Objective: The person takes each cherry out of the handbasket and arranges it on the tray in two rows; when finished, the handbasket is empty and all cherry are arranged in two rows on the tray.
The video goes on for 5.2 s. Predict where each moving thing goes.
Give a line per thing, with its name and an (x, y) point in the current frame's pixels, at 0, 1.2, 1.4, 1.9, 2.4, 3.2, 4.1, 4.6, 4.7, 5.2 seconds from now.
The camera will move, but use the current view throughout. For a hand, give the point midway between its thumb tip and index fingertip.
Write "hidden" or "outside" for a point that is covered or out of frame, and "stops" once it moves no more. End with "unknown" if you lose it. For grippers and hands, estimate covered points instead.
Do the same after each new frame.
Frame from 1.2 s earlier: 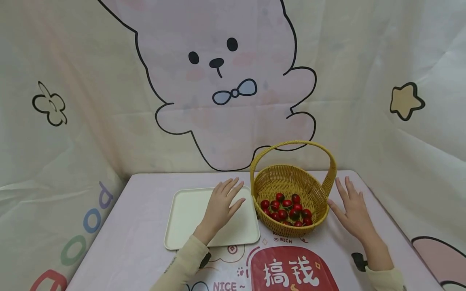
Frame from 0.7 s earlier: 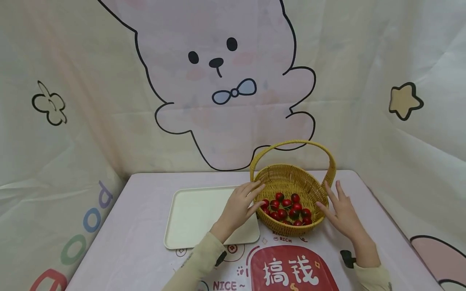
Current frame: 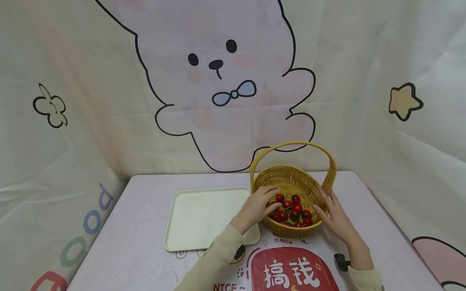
red cherry: (280, 198) (280, 198) (280, 198) (280, 196) (280, 194) (285, 191) (286, 193) (279, 198) (277, 200) (258, 203)
left hand: (285, 198) (289, 197) (289, 197) (286, 197) (286, 196) (291, 192) (291, 195) (285, 201) (283, 203) (265, 206)

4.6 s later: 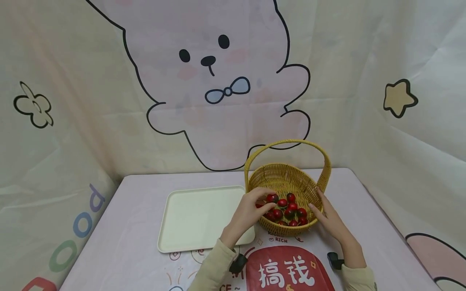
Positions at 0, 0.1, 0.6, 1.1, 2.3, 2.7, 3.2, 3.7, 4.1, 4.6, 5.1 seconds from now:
red cherry: (272, 199) (270, 201) (251, 204) (232, 205) (192, 203) (185, 202) (180, 202) stops
left hand: (280, 201) (278, 202) (259, 206) (238, 206) (196, 204) (188, 202) (183, 203) (183, 203) (183, 203) (182, 202) (180, 199)

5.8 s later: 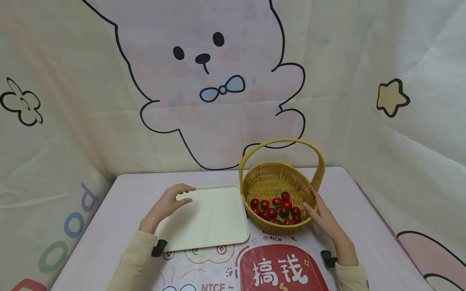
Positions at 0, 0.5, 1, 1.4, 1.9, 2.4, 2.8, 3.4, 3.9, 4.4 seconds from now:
left hand: (196, 197) (217, 202) (241, 205) (261, 207) (277, 204) (285, 201) (290, 198) stops

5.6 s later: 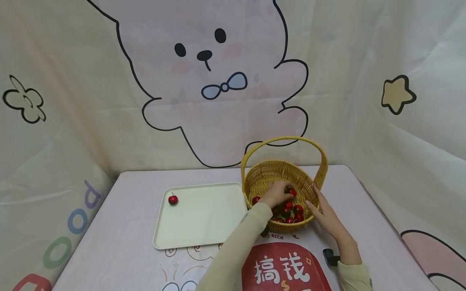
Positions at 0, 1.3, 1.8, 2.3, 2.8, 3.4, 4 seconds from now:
red cherry: (292, 193) (295, 190) (292, 191) (288, 196) (278, 200) (258, 198) (236, 199)
left hand: (298, 192) (302, 191) (299, 194) (294, 197) (282, 201) (263, 200) (241, 202)

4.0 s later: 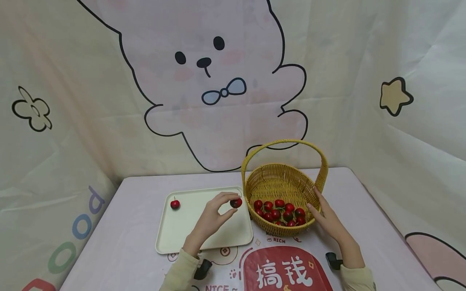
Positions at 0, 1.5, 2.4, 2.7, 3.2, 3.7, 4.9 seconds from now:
red cherry: (236, 202) (197, 197) (187, 201) (186, 201) (185, 200) (184, 201) hidden
left hand: (242, 205) (201, 199) (192, 203) (191, 203) (190, 203) (189, 203) (208, 198)

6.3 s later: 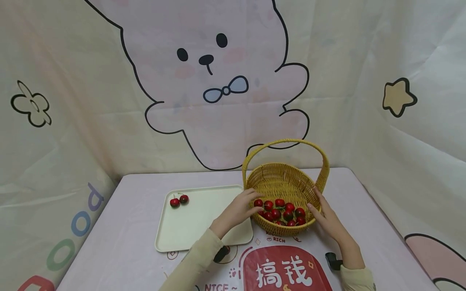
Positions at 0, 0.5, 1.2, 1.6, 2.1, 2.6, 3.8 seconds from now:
red cherry: (258, 204) (258, 204) (258, 204) (261, 203) (261, 202) (264, 200) (267, 196)
left hand: (268, 204) (274, 202) (270, 200) (269, 199) (269, 201) (270, 204) (277, 199)

